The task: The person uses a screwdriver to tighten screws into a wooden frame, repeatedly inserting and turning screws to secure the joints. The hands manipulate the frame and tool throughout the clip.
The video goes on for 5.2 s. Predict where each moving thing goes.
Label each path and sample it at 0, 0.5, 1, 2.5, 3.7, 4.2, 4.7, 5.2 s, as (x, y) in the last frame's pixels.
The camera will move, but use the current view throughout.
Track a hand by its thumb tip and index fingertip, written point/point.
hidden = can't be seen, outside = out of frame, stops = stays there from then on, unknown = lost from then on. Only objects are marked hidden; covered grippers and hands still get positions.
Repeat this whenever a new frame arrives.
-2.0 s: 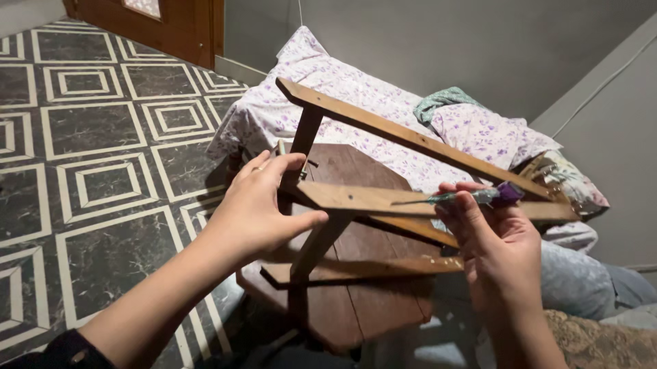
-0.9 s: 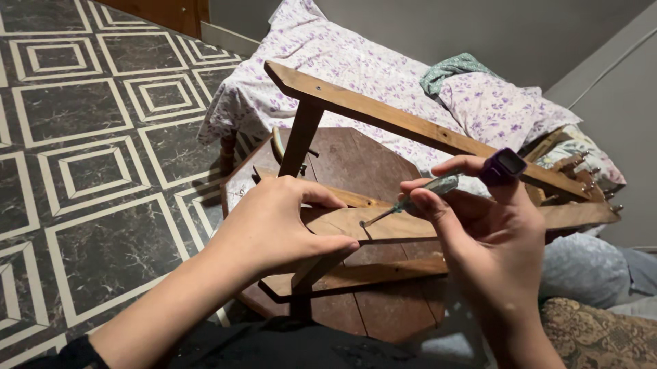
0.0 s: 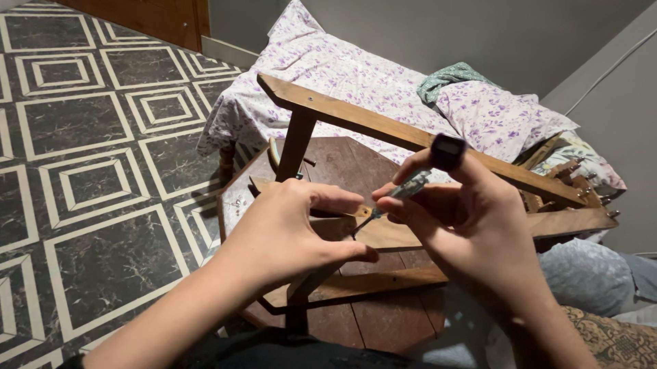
green-handled screwdriver: (394, 197) (395, 187) (391, 187) (393, 176) (389, 198) (390, 191) (399, 198) (373, 199)
purple finger tally counter: (447, 152) (440, 139) (436, 135) (453, 110) (449, 94) (485, 106) hidden hidden
left hand: (364, 257)/(356, 207) (376, 229)/(375, 199) (363, 225)/(371, 197) (362, 208)/(371, 205) (365, 237)/(377, 177) (332, 247)/(324, 211) (344, 246)/(337, 211) (341, 245)/(337, 212)
right hand: (397, 212)/(400, 174) (388, 203)/(397, 174) (395, 197)/(395, 171) (366, 184)/(385, 121) (393, 136)/(398, 99) (429, 130)/(436, 90) (452, 132)/(438, 135) (418, 134)/(419, 183)

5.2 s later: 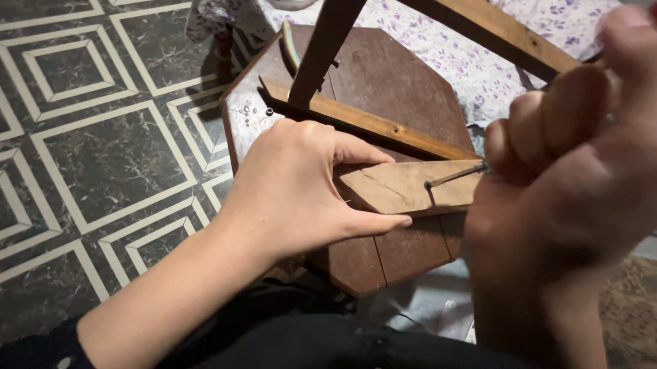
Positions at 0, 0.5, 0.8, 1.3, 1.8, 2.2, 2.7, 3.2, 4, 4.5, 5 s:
green-handled screwdriver: (478, 168) (473, 173) (476, 175) (489, 177) (479, 180) (466, 190) (463, 173) (498, 178) (498, 191) (486, 178) (565, 152)
left hand: (399, 219)/(391, 166) (382, 219)/(386, 175) (386, 222)/(389, 168) (390, 219)/(382, 160) (390, 224)/(384, 169) (397, 249)/(381, 184) (442, 174)/(454, 158) (451, 176)/(451, 175) (459, 181)/(460, 178) (447, 175)/(444, 174) (427, 238)/(418, 113)
right hand: (633, 57)/(585, 155) outside/(600, 68) outside/(601, 97) outside outside (607, 92)/outside (593, 97)/outside outside outside/(585, 130) outside/(595, 152) outside

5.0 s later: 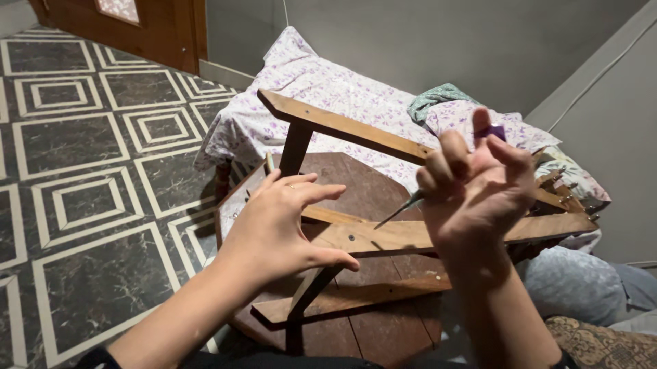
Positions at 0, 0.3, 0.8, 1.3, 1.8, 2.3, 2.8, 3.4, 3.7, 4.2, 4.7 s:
green-handled screwdriver: (414, 200) (404, 196) (404, 195) (397, 195) (395, 198) (379, 201) (376, 208) (375, 210) (381, 212) (383, 210) (375, 209)
purple finger tally counter: (491, 134) (490, 132) (493, 146) (484, 155) (487, 151) (471, 144) (466, 136) (469, 133) (490, 153) (504, 158) (487, 147)
left hand: (354, 270)/(338, 190) (352, 262)/(335, 206) (357, 256)/(338, 211) (356, 253)/(344, 219) (356, 252)/(345, 218) (352, 254)/(344, 216) (348, 256)/(340, 219) stops
right hand: (495, 131)/(472, 111) (488, 144)/(469, 98) (448, 154)/(460, 116) (425, 180)/(464, 117) (424, 184)/(463, 111) (417, 167)/(427, 109) (424, 140)/(424, 109) (432, 118)/(421, 112) (439, 135)/(452, 117) (454, 135)/(464, 118) (434, 133)/(442, 113)

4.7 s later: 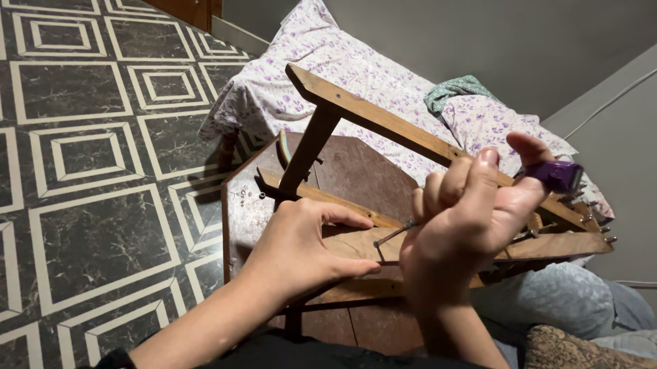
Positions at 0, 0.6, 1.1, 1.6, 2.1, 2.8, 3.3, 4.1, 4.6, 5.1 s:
green-handled screwdriver: (410, 225) (404, 228) (401, 226) (426, 231) (427, 232) (418, 230) (408, 226) (402, 225) (402, 224) (426, 219)
purple finger tally counter: (554, 176) (537, 148) (511, 121) (540, 191) (580, 219) (571, 184) (553, 176) (523, 147) (519, 132) (528, 140)
left hand: (371, 267)/(365, 228) (374, 270)/(366, 232) (373, 275)/(368, 235) (370, 279)/(370, 215) (362, 277)/(364, 225) (356, 273)/(357, 233) (357, 272)/(359, 229) (350, 272)/(354, 230) (352, 275)/(360, 232) (351, 281)/(358, 238)
right hand: (492, 152)/(503, 130) (473, 145)/(488, 133) (459, 131)/(458, 119) (505, 168)/(516, 143) (517, 197)/(548, 167) (495, 174)/(528, 132) (483, 159)/(503, 131) (449, 152)/(467, 135) (445, 152)/(463, 133) (493, 156)/(504, 103)

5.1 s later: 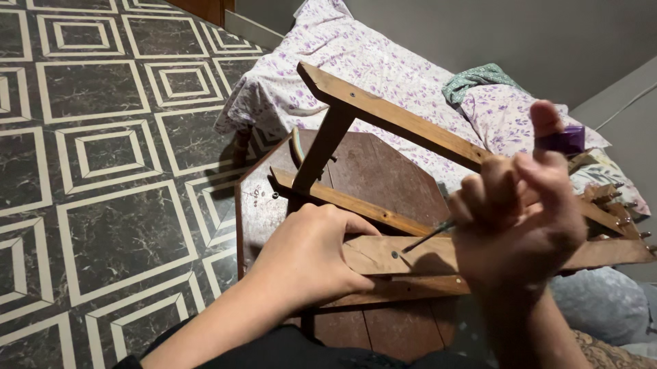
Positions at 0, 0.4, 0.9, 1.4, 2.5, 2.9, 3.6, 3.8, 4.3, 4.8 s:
green-handled screwdriver: (442, 227) (440, 229) (434, 231) (417, 239) (430, 219) (418, 231) (428, 197) (422, 185) (409, 156) (388, 134)
purple finger tally counter: (560, 140) (541, 121) (522, 100) (510, 92) (553, 117) (537, 93) (565, 187) (554, 283) (449, 278) (367, 275)
left hand: (362, 289)/(369, 242) (373, 284)/(374, 239) (375, 283)/(375, 234) (412, 231)/(416, 231) (397, 228)/(414, 225) (405, 225)/(414, 212) (413, 219)/(422, 214) (417, 206)/(425, 198) (411, 177)/(421, 172) (398, 165)/(393, 156)
right hand: (520, 159)/(532, 99) (525, 153)/(503, 67) (512, 154)/(472, 61) (519, 145)/(448, 78) (498, 128)/(483, 103) (507, 116)/(468, 96) (597, 180)/(517, 171) (555, 298)/(538, 273) (387, 275)/(393, 275) (420, 300)/(411, 296)

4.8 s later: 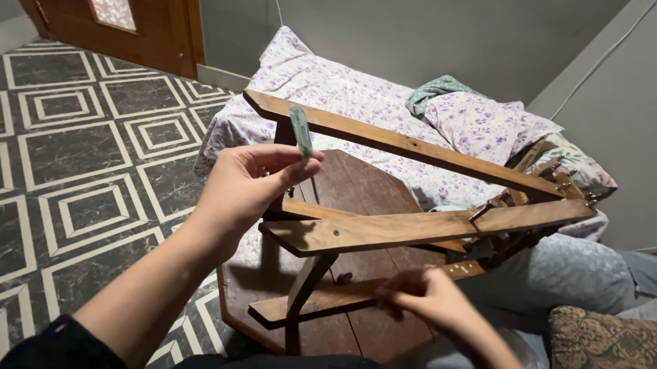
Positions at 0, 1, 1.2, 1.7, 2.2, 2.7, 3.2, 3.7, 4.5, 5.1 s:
green-handled screwdriver: (304, 144) (354, 193) (351, 194) (355, 194) (354, 196) (350, 193) (349, 185) (353, 178) (350, 184) (346, 182)
left hand: (314, 168)/(316, 162) (340, 213)/(347, 208) (341, 209)/(348, 199) (296, 190)/(315, 181) (284, 192)/(305, 198) (343, 189)/(372, 177) (346, 197)/(367, 194) (343, 207)/(359, 198) (339, 204)/(354, 191) (337, 194)/(352, 191)
right hand: (390, 294)/(382, 293) (356, 177)/(349, 162) (357, 176)/(350, 165) (363, 173)/(355, 165) (365, 178)/(355, 170) (362, 181)/(351, 168) (348, 184)/(343, 176) (349, 187)/(337, 179) (358, 183)/(337, 162) (357, 178)/(339, 158)

